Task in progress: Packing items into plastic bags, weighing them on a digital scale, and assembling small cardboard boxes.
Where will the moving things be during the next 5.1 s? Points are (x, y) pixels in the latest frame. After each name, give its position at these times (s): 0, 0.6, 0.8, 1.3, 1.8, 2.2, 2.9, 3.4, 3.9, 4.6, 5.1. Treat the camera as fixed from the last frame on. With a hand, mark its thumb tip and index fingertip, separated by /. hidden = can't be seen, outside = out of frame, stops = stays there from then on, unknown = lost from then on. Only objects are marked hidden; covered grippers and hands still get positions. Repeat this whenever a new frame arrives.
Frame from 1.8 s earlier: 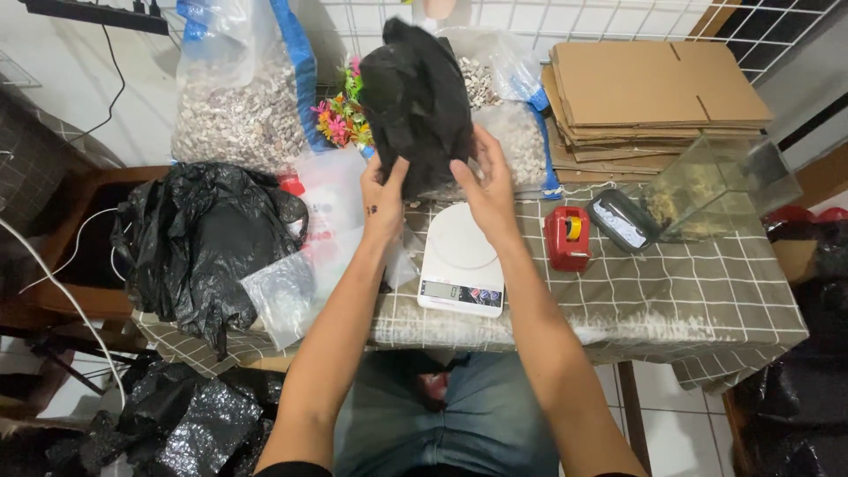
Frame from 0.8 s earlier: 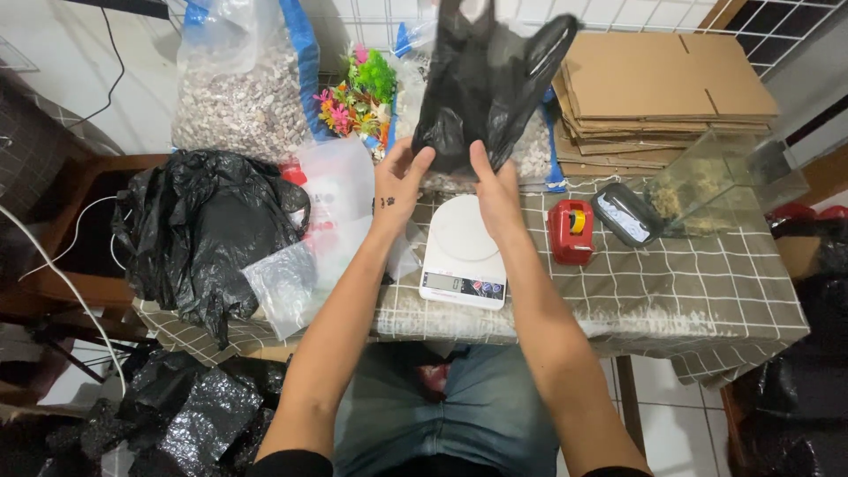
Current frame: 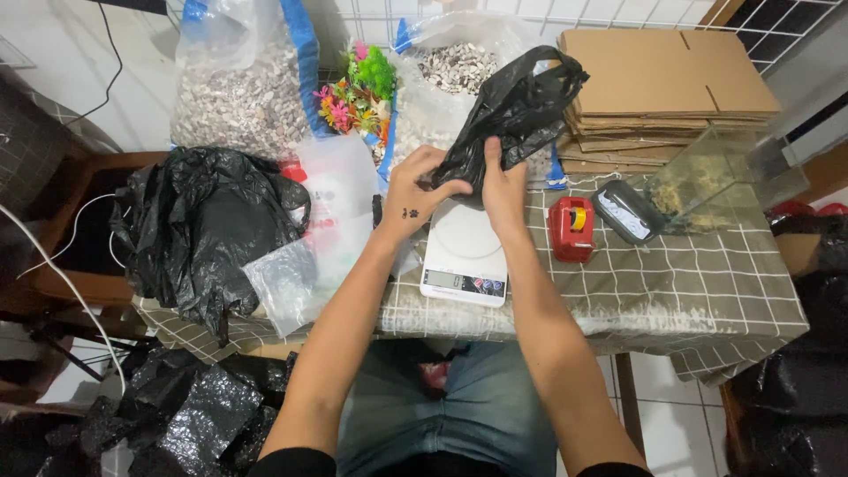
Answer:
small black plastic bag packet: (501, 126) (442, 100) (450, 102) (459, 112) (472, 119) (475, 111) (498, 136) (506, 177) (459, 135) (466, 109) (452, 108)
left hand: (473, 181)/(462, 171) (412, 143)/(424, 150) (417, 139)/(432, 146) (421, 150)/(413, 149) (420, 149)/(439, 141) (458, 170)/(436, 133) (474, 182)/(458, 152) (478, 228)/(484, 211) (447, 173)/(444, 157) (456, 166)/(462, 156) (442, 155)/(436, 143)
right hand: (498, 140)/(496, 144) (442, 157)/(455, 135) (449, 157)/(458, 128) (450, 182)/(450, 153) (451, 170)/(454, 146) (450, 175)/(492, 117) (462, 144)/(468, 131) (527, 128)/(533, 123) (540, 116)/(539, 106) (468, 147)/(465, 138) (456, 153)/(457, 132)

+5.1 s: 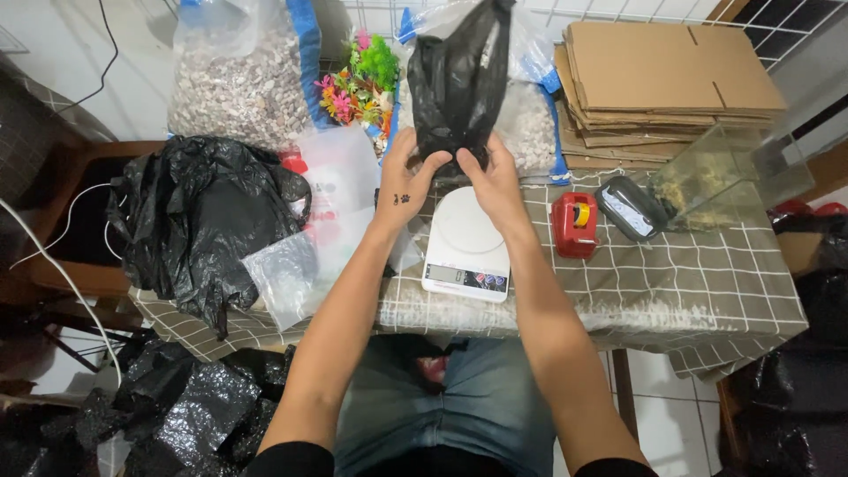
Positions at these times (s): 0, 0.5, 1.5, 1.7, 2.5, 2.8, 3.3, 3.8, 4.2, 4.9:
small black plastic bag packet: (457, 99) (453, 106) (426, 152) (436, 159) (443, 163) (436, 166) (465, 150) (476, 138) stops
left hand: (446, 147)/(440, 135) (448, 147)/(443, 147) (407, 152)/(376, 122) (424, 153)/(382, 94) (422, 137)/(432, 134) (398, 133)/(411, 132) (426, 146)/(457, 124) (456, 156)/(468, 142) (451, 161)/(461, 161) (452, 165)/(459, 179)
right hand: (460, 146)/(461, 125) (454, 154)/(460, 132) (440, 179)/(466, 109) (451, 176)/(475, 107) (466, 154)/(463, 121) (455, 160)/(452, 140) (487, 136)/(482, 116) (502, 131)/(496, 123) (500, 129)/(499, 124) (497, 132)/(497, 132)

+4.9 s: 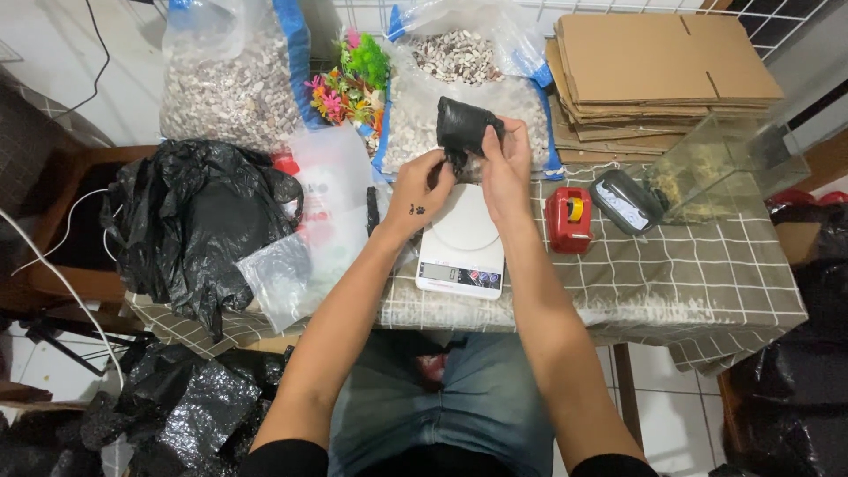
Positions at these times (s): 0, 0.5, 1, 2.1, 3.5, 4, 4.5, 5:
small black plastic bag packet: (468, 129) (457, 145) (478, 197) (463, 222) (465, 214) stops
small brown cardboard box: (665, 58) (665, 58) (665, 58) (665, 58) (663, 66) (581, 60) (426, 54) (446, 104)
left hand: (445, 162)/(452, 176) (456, 164)/(449, 183) (473, 216)/(458, 220) (458, 232)/(470, 207) (428, 144)/(442, 143) (425, 138)/(440, 120) (375, 127)/(366, 110) (362, 116)/(325, 108)
right hand: (488, 128)/(489, 128) (470, 142)/(481, 127) (476, 206)/(475, 175) (474, 225)/(469, 196) (576, 118)/(594, 95) (539, 140)/(532, 130) (548, 98)/(593, 59) (521, 122)/(549, 103)

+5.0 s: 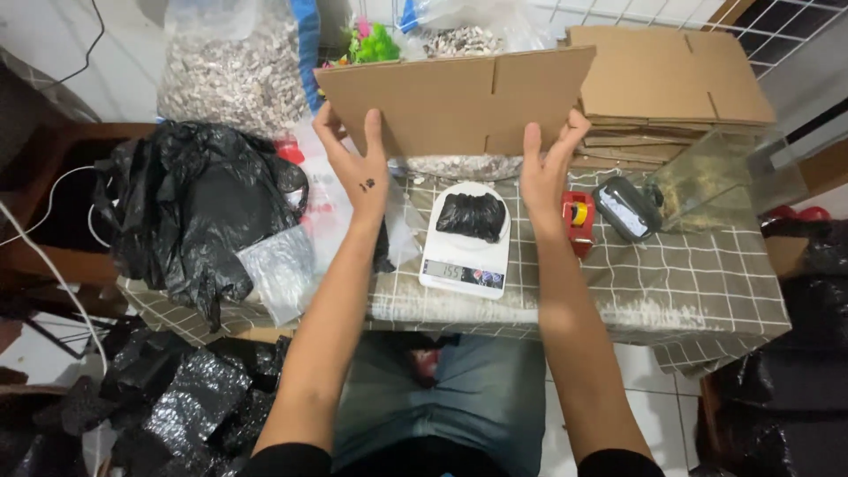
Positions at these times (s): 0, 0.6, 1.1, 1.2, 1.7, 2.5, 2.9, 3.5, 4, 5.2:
small brown cardboard box: (457, 103) (472, 108) (468, 118) (473, 118) (465, 110) (479, 113) (474, 108) (477, 101) (424, 103) (502, 139)
left hand: (373, 111)/(335, 100) (373, 142)/(342, 99) (372, 152)/(344, 100) (383, 147)/(344, 98) (357, 132)/(310, 96) (399, 147)/(339, 99) (391, 161)/(347, 89) (387, 131)/(379, 102) (351, 143)/(344, 94) (422, 209)/(402, 146)
right hand: (531, 126)/(561, 109) (556, 131)/(589, 109) (580, 137)/(599, 93) (574, 138)/(601, 96) (528, 162)/(568, 127) (552, 163)/(566, 141) (543, 135)/(580, 100) (537, 144)/(569, 118) (507, 170)/(502, 109) (561, 196)/(604, 122)

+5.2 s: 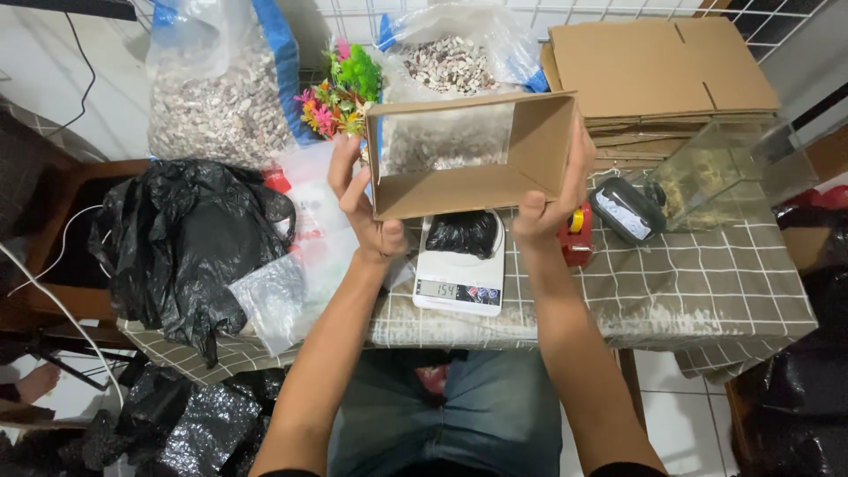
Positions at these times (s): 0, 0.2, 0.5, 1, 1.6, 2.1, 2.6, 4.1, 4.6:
small brown cardboard box: (472, 155) (461, 149) (452, 147) (453, 144) (447, 146) (444, 147) (449, 152) (448, 147) (442, 146)
left hand: (397, 233)/(372, 170) (390, 220)/(371, 158) (388, 213)/(377, 162) (406, 206)/(401, 162) (387, 176)/(400, 160) (381, 158)/(336, 112) (383, 163)/(349, 109) (371, 159)/(341, 108) (360, 165)/(338, 118)
right hand: (543, 208)/(582, 127) (531, 208)/(547, 134) (534, 198)/(532, 131) (506, 214)/(509, 139) (502, 177)/(487, 151) (498, 153)/(544, 102) (505, 159)/(551, 105) (518, 162)/(531, 108) (506, 162)/(549, 95)

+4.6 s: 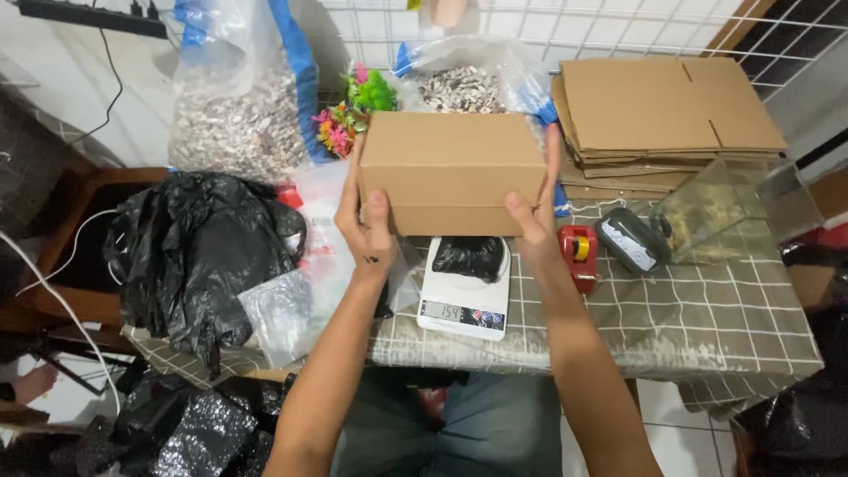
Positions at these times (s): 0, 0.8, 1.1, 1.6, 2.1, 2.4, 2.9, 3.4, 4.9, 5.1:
small brown cardboard box: (453, 172) (455, 150) (439, 156) (419, 159) (440, 180) (450, 182) (460, 187) (457, 187) (444, 196) (439, 202)
left hand: (374, 188)/(355, 142) (328, 179)/(361, 145) (322, 179)/(362, 148) (314, 219)/(309, 171) (324, 181)/(357, 163) (340, 169)/(363, 147) (357, 188)/(371, 134) (356, 174)/(368, 140) (364, 172)/(380, 160) (367, 173)/(382, 164)
right hand: (514, 190)/(557, 128) (455, 231)/(554, 162) (440, 238)/(519, 181) (464, 238)/(502, 168) (492, 230)/(532, 144) (539, 181)/(518, 156) (584, 181)/(525, 155) (558, 187)/(525, 169) (521, 207)/(507, 133) (491, 208)/(512, 136)

